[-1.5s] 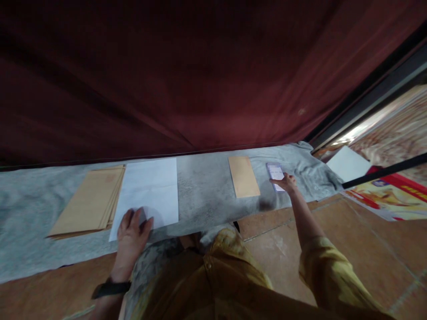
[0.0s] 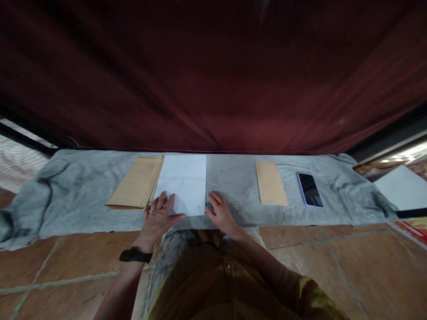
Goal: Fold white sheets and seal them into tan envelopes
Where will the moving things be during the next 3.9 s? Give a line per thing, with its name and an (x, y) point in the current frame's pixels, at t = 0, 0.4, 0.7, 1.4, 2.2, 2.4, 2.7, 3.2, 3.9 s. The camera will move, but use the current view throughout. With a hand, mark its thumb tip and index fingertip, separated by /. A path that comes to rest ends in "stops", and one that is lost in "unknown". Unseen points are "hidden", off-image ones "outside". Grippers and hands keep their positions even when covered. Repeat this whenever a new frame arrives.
white paper sheet with fold creases: (182, 183) (182, 183) (182, 183) (184, 185) (204, 181) (206, 177) (197, 179) (190, 191) (184, 203)
left hand: (181, 214)/(172, 197) (180, 217)/(173, 199) (181, 216)/(173, 200) (174, 214)/(182, 199) (183, 197)/(172, 184) (176, 193)/(164, 179) (179, 187)/(177, 185) (165, 191)/(162, 189) (149, 192)/(161, 194)
right hand: (207, 208)/(206, 196) (203, 210)/(200, 199) (202, 208)/(198, 198) (210, 200)/(205, 196) (236, 185)/(233, 187) (240, 183)/(238, 187) (231, 188)/(230, 190) unknown

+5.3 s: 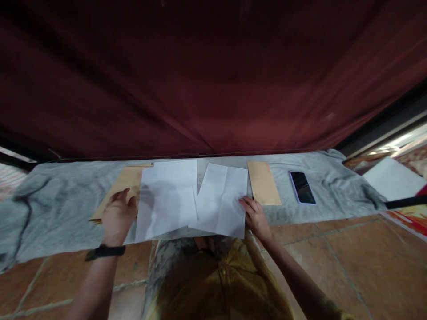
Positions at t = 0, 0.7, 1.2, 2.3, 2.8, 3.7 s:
white paper sheet with fold creases: (221, 199) (226, 204) (229, 194) (226, 192) stops
left hand: (135, 197)/(130, 188) (189, 210)/(194, 204) (207, 206)/(206, 205) (210, 201)/(204, 205) (206, 203)/(202, 199) (228, 222)/(228, 208)
right hand: (246, 212)/(238, 203) (252, 210)/(245, 207) (251, 202)/(249, 201) (261, 203)/(257, 195) (231, 207)/(226, 197) (232, 206)/(230, 196)

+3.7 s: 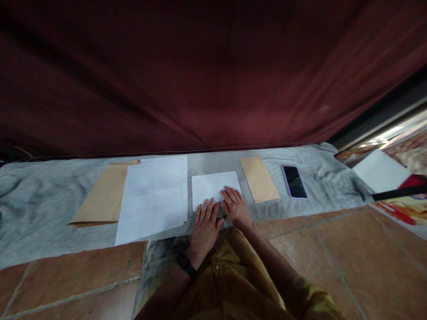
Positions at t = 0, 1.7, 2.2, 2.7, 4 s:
white paper sheet with fold creases: (216, 189) (216, 189) (219, 190) (221, 175) (225, 187)
left hand: (220, 219)/(219, 205) (205, 202)/(200, 191) (203, 199)/(197, 194) (191, 191)/(188, 184) (221, 197)/(225, 188)
right hand: (224, 203)/(221, 193) (231, 197)/(232, 185) (212, 216)/(215, 198) (235, 187)/(228, 178) (227, 214)/(221, 203)

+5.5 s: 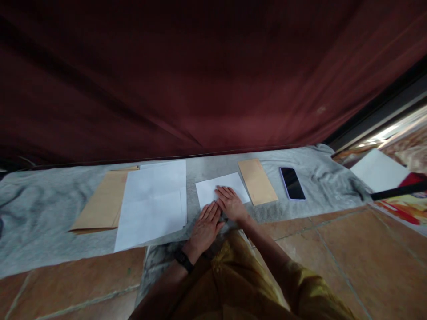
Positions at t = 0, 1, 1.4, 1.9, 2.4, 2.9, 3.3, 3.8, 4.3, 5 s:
white paper sheet with fold creases: (222, 191) (221, 192) (222, 192) (220, 192) (219, 172) (209, 207) (212, 201) (211, 196) stops
left hand: (223, 223)/(221, 208) (226, 223)/(227, 207) (229, 224)/(228, 208) (225, 221)/(223, 206) (209, 218)/(205, 201) (190, 225)/(192, 207) (195, 216)/(197, 203) (199, 205)/(187, 190) (200, 205)/(191, 189) (223, 215)/(223, 201)
right hand: (218, 201)/(214, 192) (225, 191)/(224, 181) (240, 206)/(240, 194) (236, 205)/(235, 205) (229, 190)/(225, 192) (229, 215)/(218, 209) (232, 210)/(227, 200) (229, 204)/(231, 191) (229, 204)/(225, 195) (229, 202)/(225, 191)

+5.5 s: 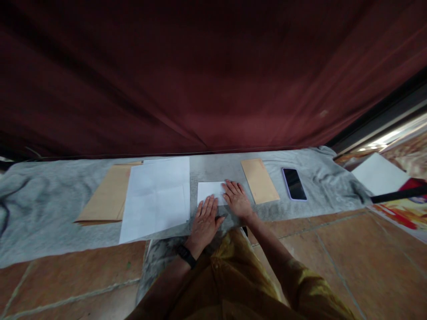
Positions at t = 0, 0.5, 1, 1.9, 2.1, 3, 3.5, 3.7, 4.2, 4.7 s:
white paper sheet with fold creases: (214, 194) (215, 193) (213, 192) (220, 194) (222, 195) (223, 201) (233, 200) (234, 200) (222, 204) (232, 207)
left hand: (222, 217)/(219, 200) (217, 220)/(210, 203) (208, 214)/(198, 198) (206, 212)/(205, 201) (206, 214)/(207, 204) (206, 220)/(218, 212) (224, 250)/(234, 238) (215, 229)/(216, 216) (202, 199)/(202, 196) (194, 197)/(204, 191)

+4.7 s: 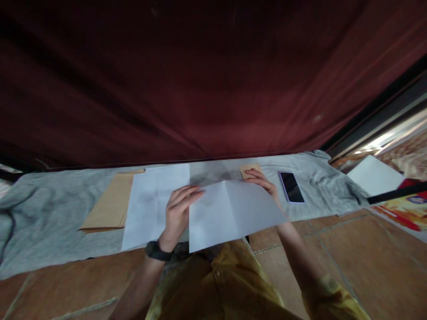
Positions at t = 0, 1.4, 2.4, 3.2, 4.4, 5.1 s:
white paper sheet with fold creases: (230, 209) (223, 213) (222, 199) stops
left hand: (194, 201)/(204, 195) (201, 227)/(209, 217) (204, 209)/(202, 195) (222, 206)/(226, 196) (228, 229)/(227, 217) (224, 226)/(223, 212)
right hand: (250, 189)/(245, 184) (245, 224)/(238, 215) (241, 208)/(237, 197) (225, 217)/(220, 206) (222, 212)/(218, 203) (238, 199)/(242, 190)

